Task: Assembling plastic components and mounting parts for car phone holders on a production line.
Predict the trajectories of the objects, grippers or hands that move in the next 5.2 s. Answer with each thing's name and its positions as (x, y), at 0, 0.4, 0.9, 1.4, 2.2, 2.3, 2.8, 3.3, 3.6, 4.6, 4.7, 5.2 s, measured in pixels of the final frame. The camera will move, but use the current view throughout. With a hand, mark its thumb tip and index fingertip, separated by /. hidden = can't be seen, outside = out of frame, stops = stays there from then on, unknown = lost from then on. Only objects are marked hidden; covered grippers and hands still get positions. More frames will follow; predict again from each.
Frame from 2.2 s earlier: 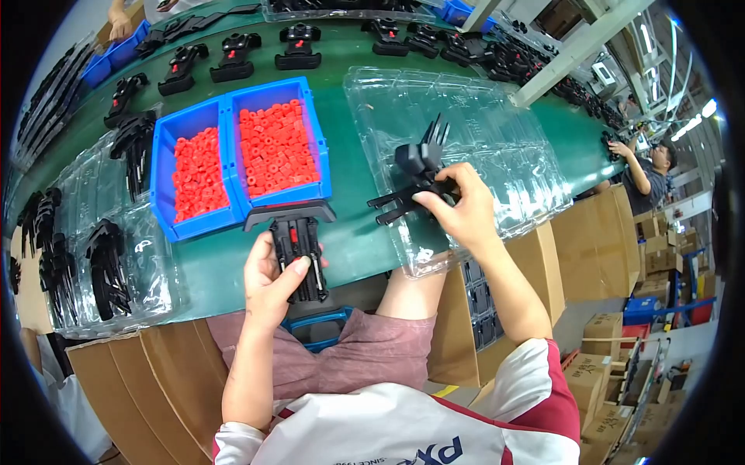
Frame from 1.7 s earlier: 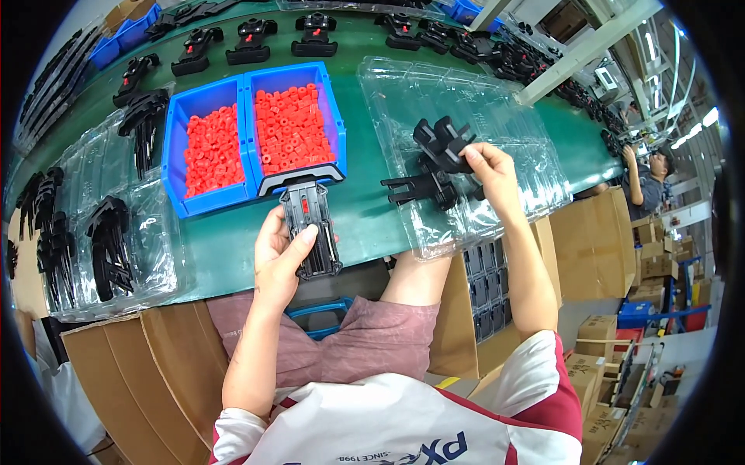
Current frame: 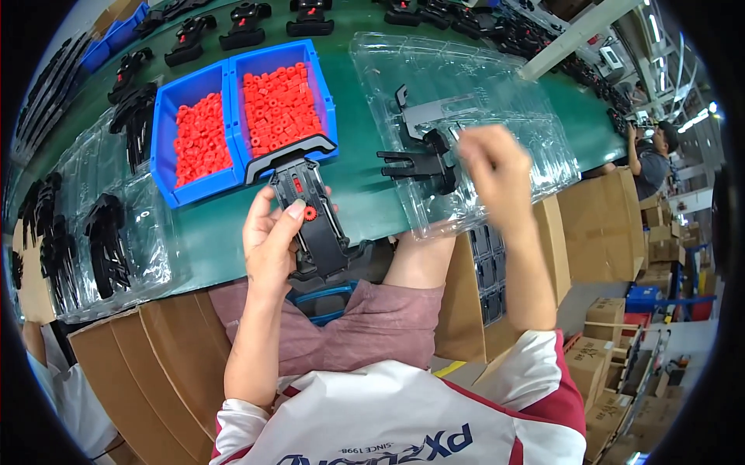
black phone holder body with top clamp: (305, 207) (315, 203) (321, 207) (293, 209) (319, 203) (313, 204) (335, 239) (316, 278) (320, 281) (275, 272) (275, 269) (324, 87)
black forked clamp arm: (325, 250) (338, 246) (338, 252) (297, 256) (331, 250) (328, 251) (348, 289) (341, 337) (343, 331) (291, 322) (291, 320) (392, 150)
black forked clamp arm: (452, 151) (488, 166) (480, 166) stops
black cover plate: hidden hidden hidden hidden hidden (507, 237) (411, 277) (331, 287) (331, 291) (292, 281) (291, 279) (336, 88)
black tweezers: hidden hidden (474, 227) hidden hidden hidden (474, 275) hidden hidden hidden hidden hidden
left hand: (302, 208)/(293, 176) (306, 206)/(304, 182) (310, 209)/(308, 185) (279, 209)/(282, 179) (307, 210)/(301, 178) (303, 210)/(298, 179) (320, 250)/(310, 217) (307, 293)/(298, 253) (331, 299)/(316, 251) (248, 251)/(282, 232) (241, 251)/(277, 230) (265, 326)/(275, 239)
right hand: (465, 159)/(464, 148) (501, 141)/(505, 146) (508, 209)/(463, 190) (558, 246)/(556, 234) (497, 238)/(497, 240) (519, 239)/(518, 238) (434, 277)/(422, 256) (346, 286)/(323, 262) (349, 273)/(345, 256) (312, 316)/(329, 308) (310, 313)/(323, 307) (432, 128)/(428, 90)

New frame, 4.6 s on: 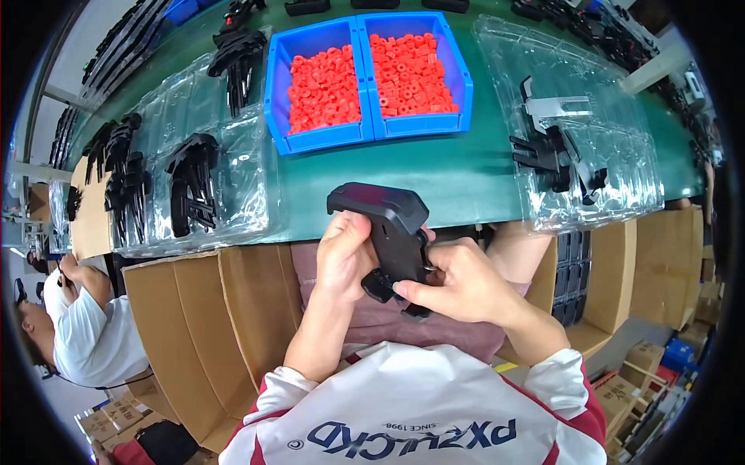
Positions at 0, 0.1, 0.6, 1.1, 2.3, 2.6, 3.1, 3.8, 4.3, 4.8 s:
black phone holder body with top clamp: (393, 242) (395, 239) (478, 66) outside hidden hidden hidden hidden hidden hidden
black forked clamp arm: (390, 294) (390, 292) (529, 142) hidden hidden hidden hidden hidden hidden hidden
black cover plate: (399, 253) (400, 251) (481, 70) hidden hidden hidden hidden hidden hidden hidden
black holder base housing: hidden hidden hidden hidden hidden (303, 307) (315, 303) (374, 278) (418, 241) (346, 235)
small red plastic button: hidden hidden hidden hidden hidden hidden hidden (407, 251) (422, 208) (327, 214)
left hand: (362, 216)/(397, 202) (355, 215)/(392, 200) (378, 296)/(401, 208) (361, 355)/(374, 336) (308, 307)/(310, 308) (324, 299)/(317, 299) (285, 306)/(293, 311) (350, 289)/(364, 246) (405, 249)/(405, 199) (332, 255)/(324, 188)
right hand: (411, 291)/(427, 286) (410, 288)/(422, 284) (566, 129)/(565, 92) (471, 20)/(466, 20) (349, 45)/(340, 40) (347, 50)/(339, 46) (319, 47)/(299, 49) (427, 250)/(410, 248) (446, 210)/(446, 206) (430, 85)/(433, 81)

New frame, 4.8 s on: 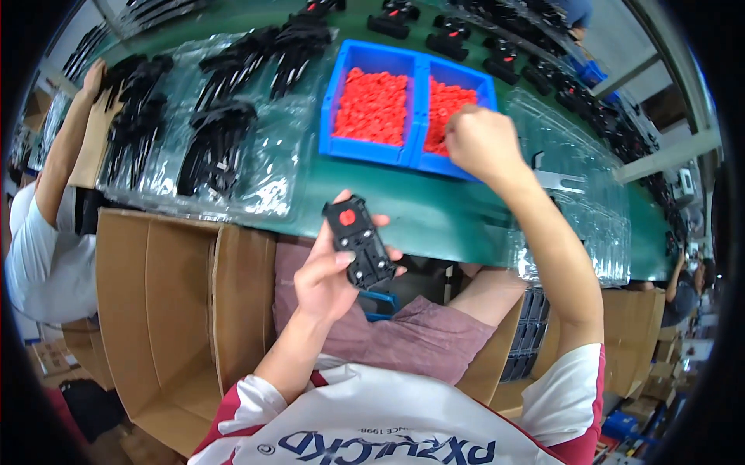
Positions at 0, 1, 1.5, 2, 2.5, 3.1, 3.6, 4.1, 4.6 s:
black tweezers: hidden (246, 157) (316, 213) (378, 254) (419, 270) (458, 274) (489, 276) (437, 296) (433, 311)
black holder base housing: (360, 242) (296, 254) (288, 259) (332, 262) (371, 268) (377, 266) (371, 252) (373, 248) (367, 245)
small red plastic button: (347, 217) (286, 231) (275, 232) (329, 236) (371, 241) (379, 239) (372, 225) (373, 224) (361, 217)
black T-shaped clamp arm with springs: (204, 157) (188, 176) (216, 217) (316, 197) (374, 201) (385, 213) (376, 199) (378, 197) (364, 198)
small red plastic gear: hidden hidden hidden (334, 263) (372, 269) (376, 270) (371, 252) (375, 250) hidden
left hand: (346, 256)/(347, 194) (292, 252)/(294, 207) (270, 256)/(287, 210) (315, 254)/(329, 219) (368, 269)/(377, 224) (369, 264)/(392, 228) (381, 259)/(385, 216) (382, 256)/(378, 215) (377, 245)/(367, 210)
right hand: (461, 133)/(464, 129) (242, 173)/(259, 184) (288, 234)/(304, 251) (352, 272)/(363, 270) (392, 280)/(401, 277) (468, 198)/(436, 203) (482, 263)/(468, 281) (423, 297)/(417, 299) (417, 311)/(412, 310)

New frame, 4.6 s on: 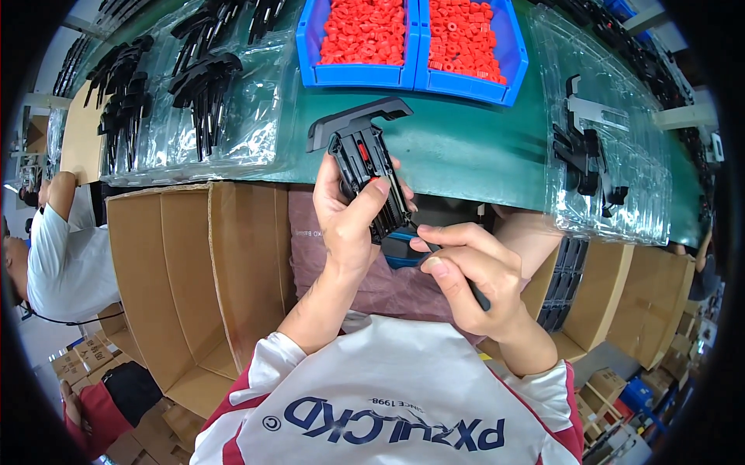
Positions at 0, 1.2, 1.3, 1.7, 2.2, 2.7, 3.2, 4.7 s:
black forked clamp arm: (591, 109) (591, 109) (591, 109) (591, 109) (591, 109) (591, 109) (596, 87) (487, 244)
black tweezers: (454, 267) (447, 261) (446, 265) (430, 279) (611, 272) hidden hidden hidden
black holder base housing: (372, 186) (385, 187) (385, 186) (385, 184) (392, 182) (422, 195) (425, 179) (497, 208)
small red plastic button: (363, 152) (382, 151) (382, 150) (381, 147) (387, 149) (419, 164) (422, 148) (483, 176)
black T-shaped clamp arm with springs: (357, 128) (380, 122) (380, 121) (378, 116) (382, 120) (416, 140) (419, 119) (485, 152)
small red plastic gear: hidden hidden hidden hidden hidden hidden (426, 183) (479, 209)
left hand: (384, 185)/(370, 143) (388, 187)/(392, 141) (388, 187)/(394, 142) (390, 183)/(397, 138) (398, 185)/(396, 135) (427, 203)/(426, 157) (400, 220)/(408, 138) (475, 193)/(478, 164)
right hand: (434, 267)/(429, 265) (435, 253)/(416, 272) (433, 259)/(415, 277) (422, 284)/(409, 290) (583, 221)/(568, 186) (606, 153)/(600, 139) (606, 125)/(604, 108) (503, 287)/(518, 270)

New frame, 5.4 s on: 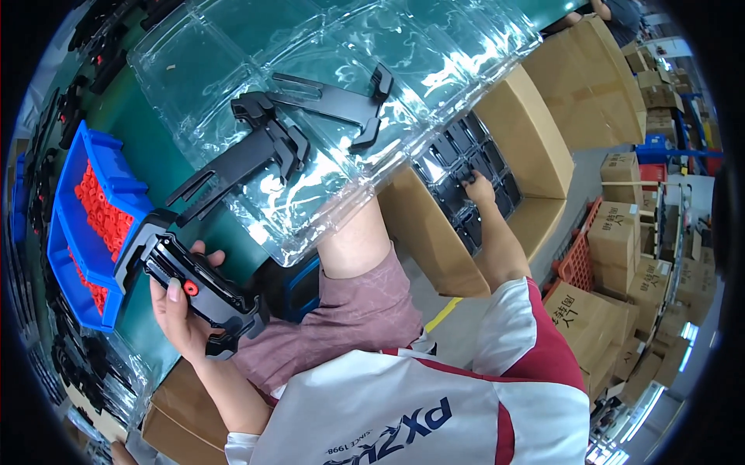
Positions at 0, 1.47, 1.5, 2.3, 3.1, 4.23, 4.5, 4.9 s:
black forked clamp arm: (223, 312) (273, 388) (270, 387) (267, 373) (214, 367) hidden hidden hidden
black holder base housing: (192, 282) (239, 344) (237, 344) (245, 343) (179, 349) hidden hidden hidden
black T-shaped clamp arm with springs: (145, 246) (200, 300) (200, 301) (222, 310) (150, 344) hidden hidden hidden
black cover plate: (466, 174) (239, 344) (238, 345) (248, 348) (180, 348) hidden hidden hidden
left hand: (174, 282)/(168, 242) (238, 359)/(206, 324) (237, 361)/(206, 325) (240, 351)/(216, 323) (163, 372)/(152, 330) (225, 365)/(187, 345) (257, 416)/(231, 400) (192, 459)/(183, 450)
right hand: (467, 182)/(473, 175) (249, 343)/(220, 333) (249, 341)/(221, 332) (247, 326)/(241, 307) (244, 362)/(222, 337) (94, 114)/(75, 111) (84, 257)/(78, 254) (90, 246)/(87, 239)

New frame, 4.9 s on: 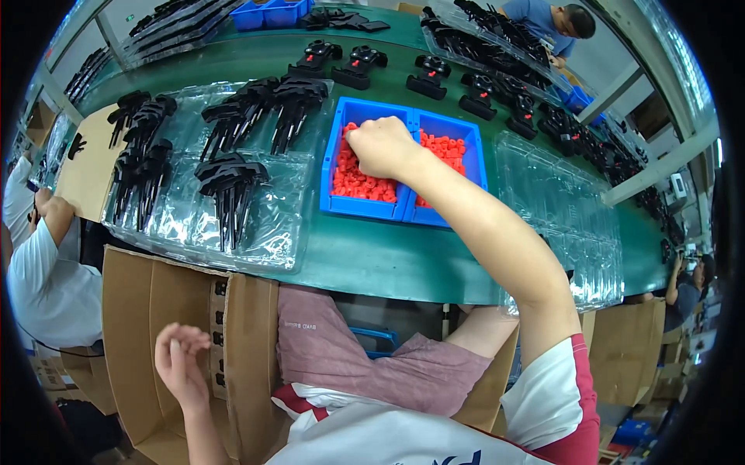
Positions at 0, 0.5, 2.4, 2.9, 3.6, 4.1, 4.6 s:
black holder base housing: hidden hidden hidden hidden (408, 308) (389, 266) (381, 260)
small red plastic button: hidden hidden hidden hidden (441, 290) (394, 241) (384, 237)
left hand: (176, 341)/(178, 324) (259, 338)/(256, 332) (136, 101)/(137, 105) (170, 367)/(191, 341) (405, 310)/(413, 272) (369, 254)/(384, 233) (365, 249)/(379, 214)
right hand: (367, 152)/(367, 145) (377, 131)/(376, 125) (375, 139)/(365, 133) (361, 226)/(349, 218) (450, 294)/(444, 289) (445, 239)/(440, 240) (450, 161)/(452, 159)

